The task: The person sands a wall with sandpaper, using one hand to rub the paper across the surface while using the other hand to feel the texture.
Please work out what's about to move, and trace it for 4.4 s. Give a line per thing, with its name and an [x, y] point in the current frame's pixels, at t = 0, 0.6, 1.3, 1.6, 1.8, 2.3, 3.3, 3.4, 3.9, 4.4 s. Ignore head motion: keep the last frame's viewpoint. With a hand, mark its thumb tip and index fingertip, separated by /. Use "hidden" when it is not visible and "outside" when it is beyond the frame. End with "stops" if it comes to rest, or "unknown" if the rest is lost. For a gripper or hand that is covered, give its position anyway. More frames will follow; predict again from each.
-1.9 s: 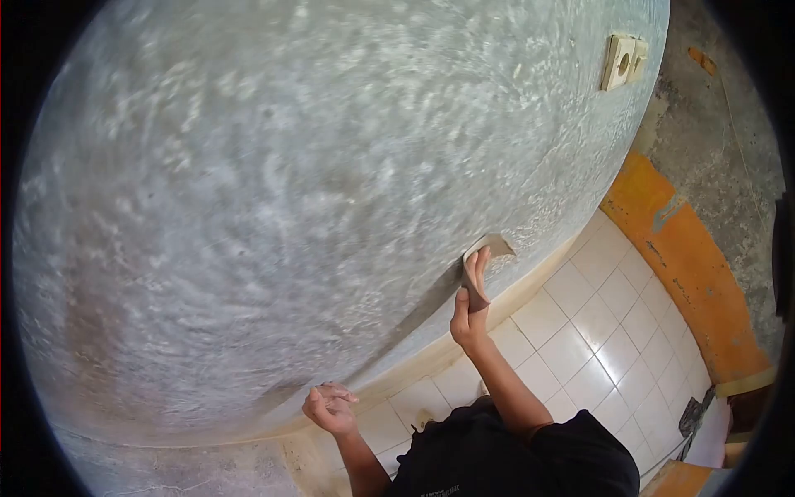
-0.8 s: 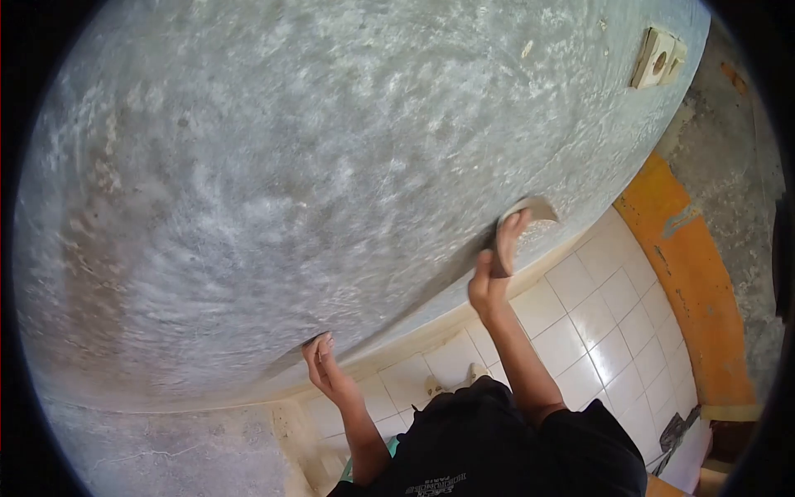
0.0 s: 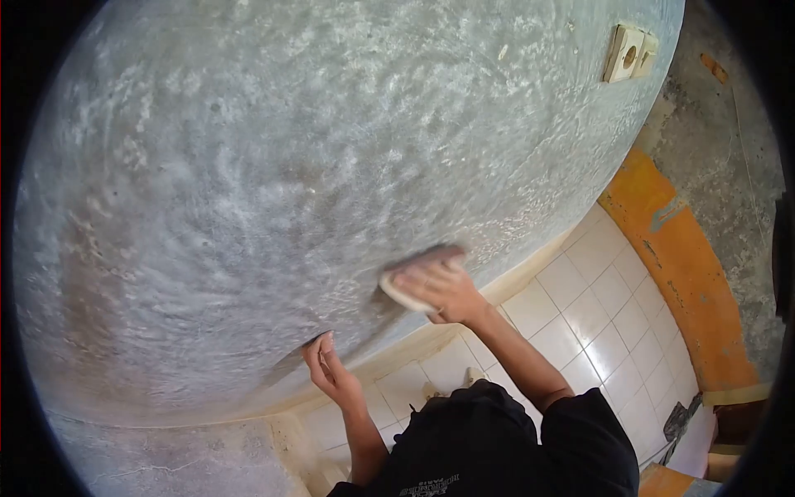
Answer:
sheet of sandpaper: [416, 275] [463, 215] [379, 265] [379, 257] [383, 240] [393, 228] [383, 237] [383, 256] [391, 239] [401, 219]
left hand: [325, 345]/[330, 335] [327, 346]/[331, 337] [320, 350]/[324, 340] [308, 362]/[314, 351] [302, 368]/[308, 355] unknown
right hand: [430, 291]/[413, 261] [444, 261]/[439, 223] [382, 300]/[358, 261] [371, 294]/[361, 249] [371, 288]/[366, 236] [382, 283]/[379, 223] [360, 297]/[387, 228] [367, 304]/[388, 242] [379, 294]/[398, 226] [404, 272]/[379, 207]

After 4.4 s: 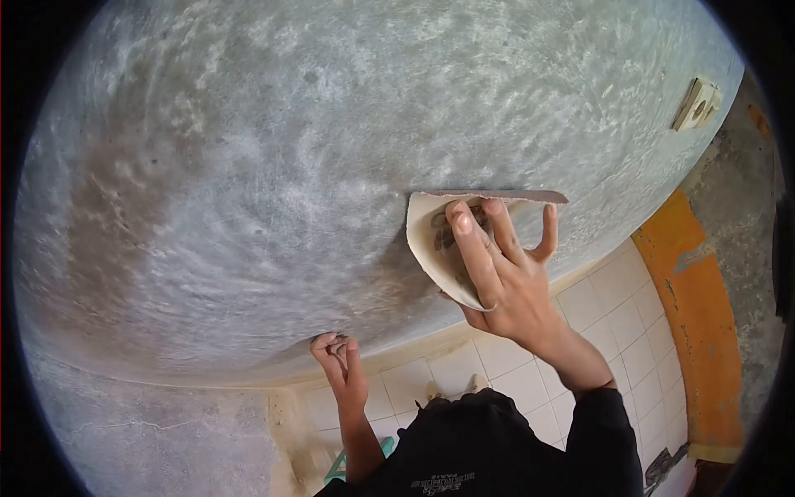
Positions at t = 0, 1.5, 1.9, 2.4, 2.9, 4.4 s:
sheet of sandpaper: [466, 232] [438, 294] [423, 268] [405, 277] [404, 265] [404, 302]
right hand: [455, 284]/[451, 219] [431, 332]/[423, 282] [403, 307]/[412, 255] [384, 308]/[389, 261] [381, 306]/[386, 251] [384, 334]/[387, 297]

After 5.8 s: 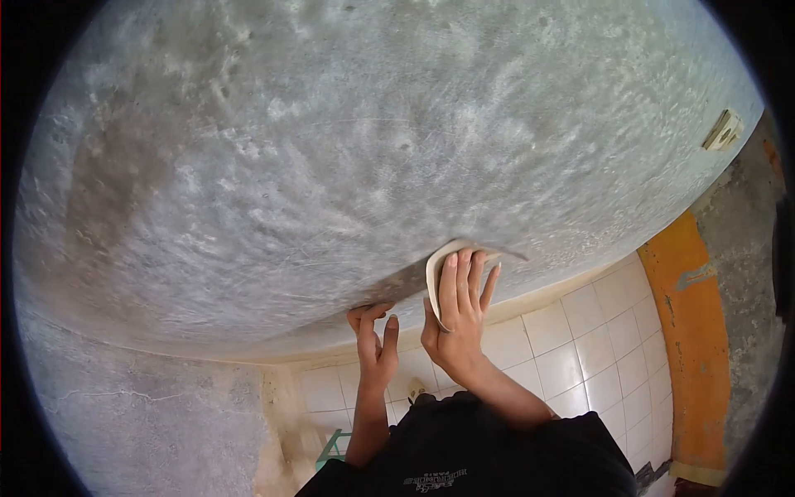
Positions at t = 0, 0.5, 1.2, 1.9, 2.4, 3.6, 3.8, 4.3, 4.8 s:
sheet of sandpaper: [458, 267] [453, 281] [432, 287] [441, 266] [434, 269] [418, 302] [416, 295] [428, 280] [405, 286]
left hand: [394, 320]/[391, 307] [394, 320]/[389, 305] [369, 326]/[368, 312] [353, 325]/[349, 317] [354, 324]/[347, 317] [335, 326]/[331, 318] [336, 325]/[331, 321] [337, 325]/[331, 321] [326, 330]/[327, 322]
right hand: [431, 301]/[453, 257] [429, 309]/[447, 266] [415, 315]/[417, 278] [411, 296]/[426, 255] [410, 300]/[420, 260] [404, 327]/[409, 291] [398, 323]/[415, 283] [406, 310]/[423, 270] [386, 316]/[384, 281]

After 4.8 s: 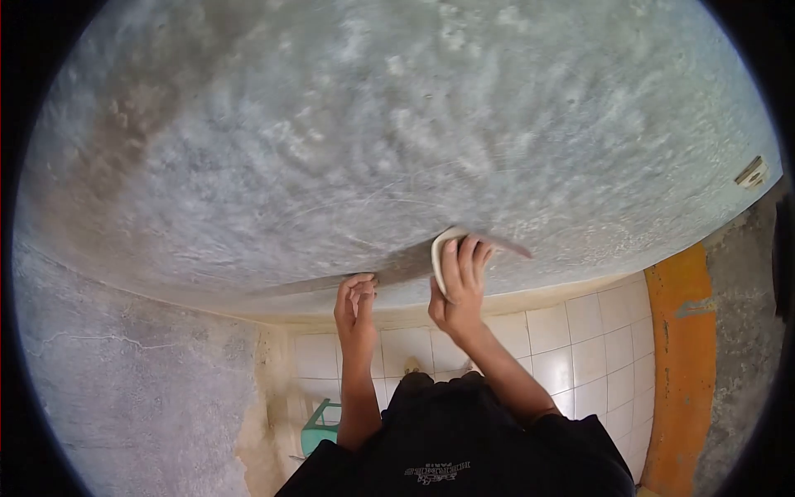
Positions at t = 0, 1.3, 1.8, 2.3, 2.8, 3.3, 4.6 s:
sheet of sandpaper: [463, 251] [437, 284] [409, 277] [415, 280] [418, 270] [422, 261] [461, 277]
left hand: [367, 287]/[367, 280] [316, 285]/[239, 283] stops
right hand: [435, 280]/[446, 241] [424, 290]/[436, 266] [397, 289]/[406, 264] [401, 286]/[412, 263] [394, 283]/[412, 258] [380, 274]/[416, 250] [433, 285]/[462, 266]

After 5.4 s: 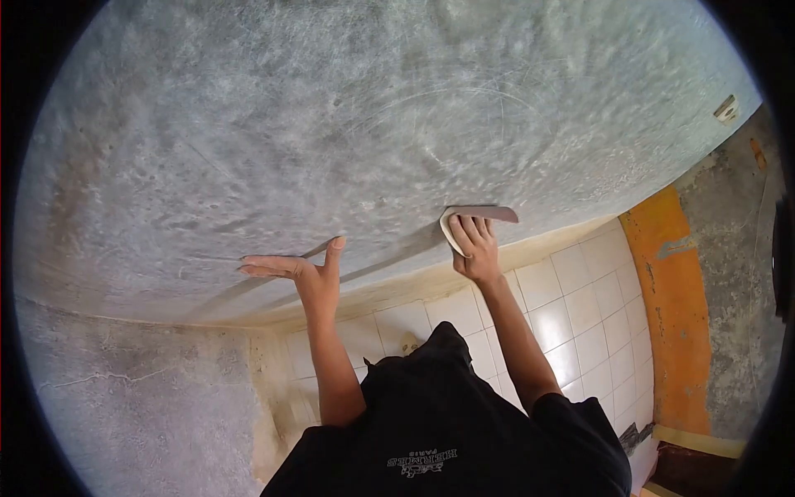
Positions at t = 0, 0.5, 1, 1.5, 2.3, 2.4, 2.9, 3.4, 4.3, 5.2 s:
sheet of sandpaper: [471, 224] [490, 213] [474, 225] [490, 218] [481, 221] [483, 218] [481, 223] [514, 220] [524, 220] [524, 222]
right hand: [464, 236]/[463, 208] [461, 232]/[477, 203] [453, 238]/[467, 209] [473, 231]/[478, 207] [465, 238]/[474, 210] [464, 237]/[474, 209] [466, 239]/[473, 210] [501, 236]/[513, 211] stops

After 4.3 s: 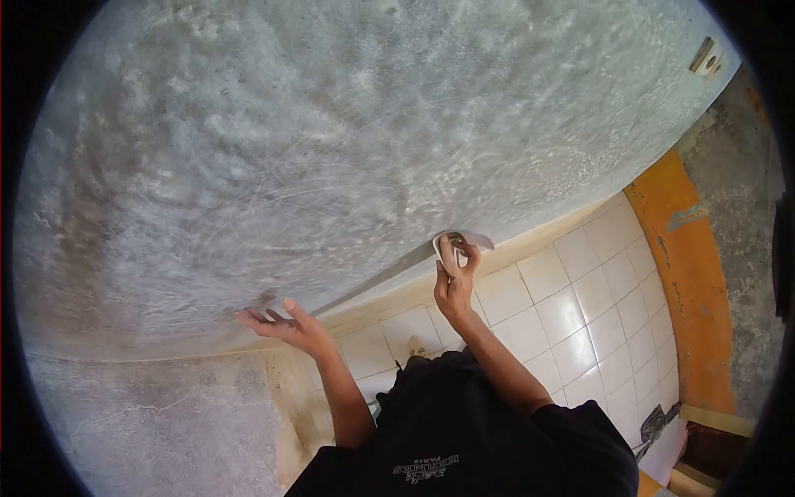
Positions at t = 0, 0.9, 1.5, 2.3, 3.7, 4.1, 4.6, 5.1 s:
sheet of sandpaper: [457, 245] [459, 247] [474, 211] [465, 209] [460, 197] [451, 170] [455, 206] [475, 140]
left hand: [285, 302]/[241, 316] [285, 314]/[255, 309] unknown
right hand: [445, 265]/[443, 238] [443, 264]/[442, 239] [446, 238]/[444, 208] [455, 235]/[439, 205] [438, 210]/[428, 192] [403, 213]/[434, 162] [410, 229]/[440, 186] [437, 181]/[464, 121]

